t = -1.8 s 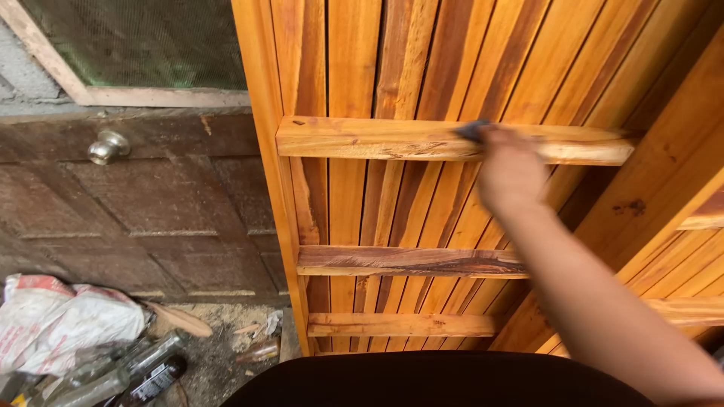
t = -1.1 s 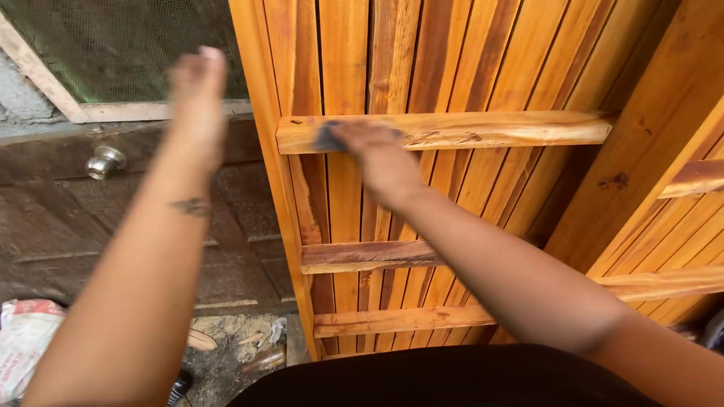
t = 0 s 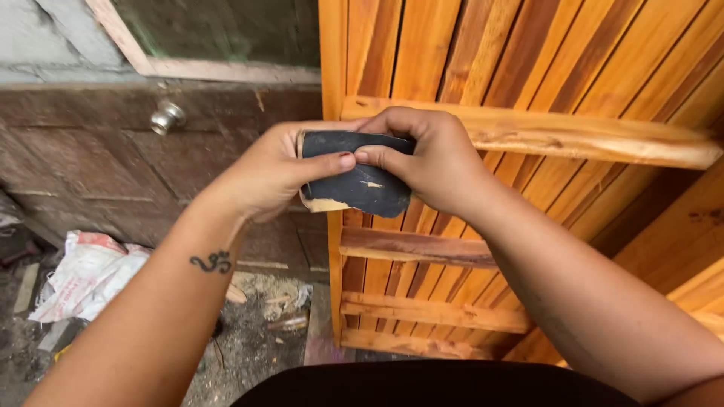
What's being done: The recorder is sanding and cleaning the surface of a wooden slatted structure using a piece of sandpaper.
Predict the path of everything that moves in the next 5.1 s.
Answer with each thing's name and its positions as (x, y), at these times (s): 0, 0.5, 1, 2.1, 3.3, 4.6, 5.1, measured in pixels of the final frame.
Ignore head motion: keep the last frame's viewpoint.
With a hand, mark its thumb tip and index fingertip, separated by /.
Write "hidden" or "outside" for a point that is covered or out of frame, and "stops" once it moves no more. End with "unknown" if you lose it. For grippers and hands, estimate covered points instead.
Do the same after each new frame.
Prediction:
dark folded sandpaper: (354, 172) hidden hidden hidden (315, 38) hidden outside
left hand: (356, 172)/(364, 143) outside (323, 19)/outside outside (308, 37)/(319, 0) outside outside
right hand: (359, 163)/(356, 153) (329, 10)/outside outside outside (317, 6)/outside (336, 7)/outside (354, 5)/outside

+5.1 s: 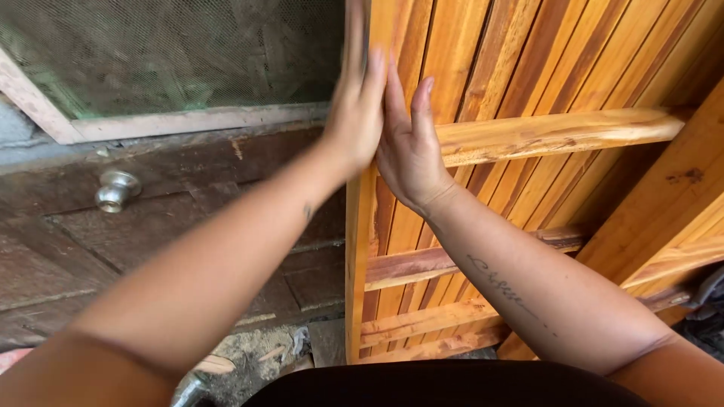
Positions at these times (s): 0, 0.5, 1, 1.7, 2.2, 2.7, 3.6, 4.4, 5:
dark folded sandpaper: (365, 45) (365, 70) (365, 91) (407, 45) (382, 250) hidden hidden (473, 111) (515, 147)
left hand: (387, 53)/(377, 11) (357, 64)/(370, 61) (373, 103)/(375, 80) (423, 52)/(399, 9) (368, 214)/(373, 189) outside (340, 28)/outside (338, 26)/outside (369, 52)/outside
right hand: (439, 80)/(383, 54) (415, 90)/(379, 62) (432, 100)/(385, 68) (460, 95)/(395, 70) (432, 140)/(427, 86) outside outside (440, 143)/(420, 103) (525, 160)/(508, 146)

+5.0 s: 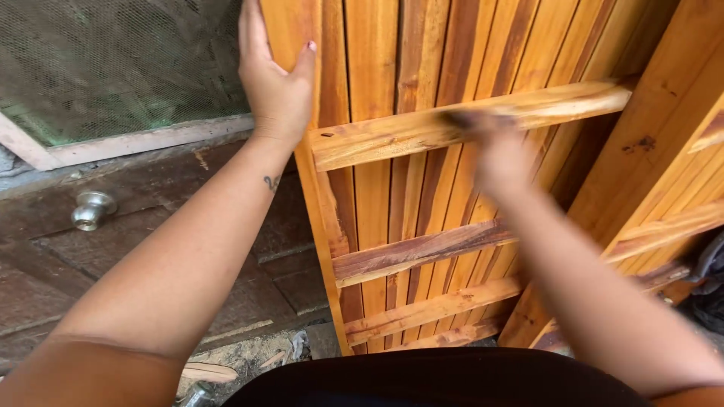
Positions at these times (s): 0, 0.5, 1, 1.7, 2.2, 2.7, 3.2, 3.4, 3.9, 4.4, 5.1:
dark folded sandpaper: (466, 119) (479, 113) (472, 171) (640, 118) hidden hidden hidden hidden hidden hidden hidden
left hand: (304, 44)/outside (305, 37)/outside (465, 132)/(442, 92) (640, 108)/(647, 104) outside outside outside outside outside outside outside
right hand: (476, 130)/(461, 119) (480, 123)/(471, 114) (479, 163)/(460, 157) outside outside outside outside outside outside outside outside

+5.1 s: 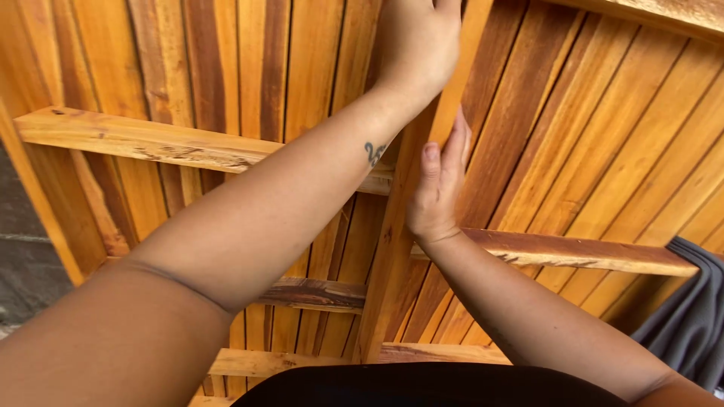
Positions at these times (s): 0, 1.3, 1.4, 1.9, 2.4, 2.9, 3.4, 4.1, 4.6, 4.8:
dark folded sandpaper: hidden (387, 181) (397, 148) (377, 182) (367, 240) (374, 237) (367, 238) (388, 128) (404, 82) (378, 196)
left hand: outside/(450, 6) (380, 200)/(382, 176) (382, 183)/(385, 158) (371, 206)/(374, 186) (365, 242)/(371, 231) (369, 247)/(376, 241) (368, 241)/(374, 243) (378, 161)/(387, 157) (397, 125)/(404, 122) (382, 193)/(388, 174)
right hand: (432, 143)/(453, 100) (428, 157)/(426, 123) (428, 157)/(425, 123) (422, 165)/(416, 128) (412, 203)/(409, 164) (406, 212)/(407, 169) (401, 214)/(406, 168) (401, 213)/(407, 162) (417, 206)/(414, 158) (414, 198)/(414, 151)

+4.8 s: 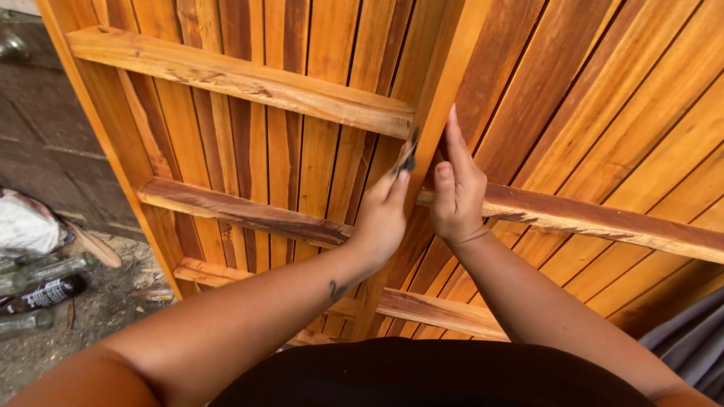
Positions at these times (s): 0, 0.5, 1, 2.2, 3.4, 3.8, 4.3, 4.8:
dark folded sandpaper: (407, 156) (403, 141) (403, 174) hidden (437, 93) (441, 116) (447, 150) (454, 188)
left hand: (412, 153)/(424, 134) (411, 129)/(417, 101) (408, 162)/(412, 129) (432, 57)/(432, 72) (417, 85)/(423, 66) (436, 44)/(443, 42) (431, 42)/(427, 57) (441, 162)/(448, 160)
right hand: (443, 164)/(456, 112) (428, 164)/(441, 115) (432, 163)/(442, 123) (435, 167)/(442, 127) (421, 176)/(446, 127) (432, 174)/(455, 125) (453, 179)/(470, 128) (462, 181)/(461, 158)

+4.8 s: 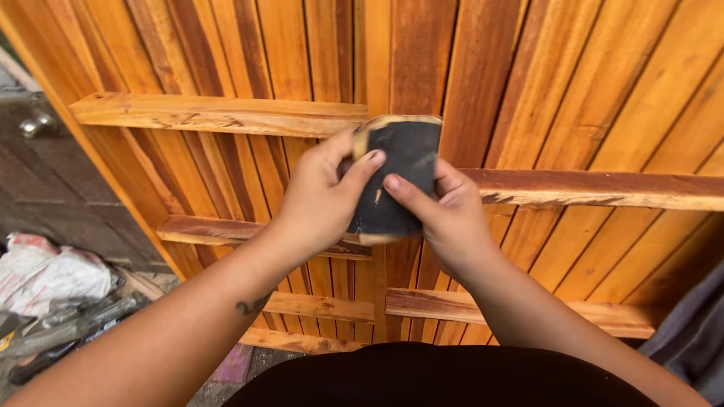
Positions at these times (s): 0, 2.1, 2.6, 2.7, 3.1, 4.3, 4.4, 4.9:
dark folded sandpaper: (397, 176) hidden hidden hidden hidden (553, 183) (414, 181) (434, 184)
left hand: (377, 153)/(387, 150) (396, 28)/outside (393, 31)/outside (387, 31)/outside (383, 36)/outside (391, 38)/outside (391, 37)/outside (395, 43)/(354, 2)

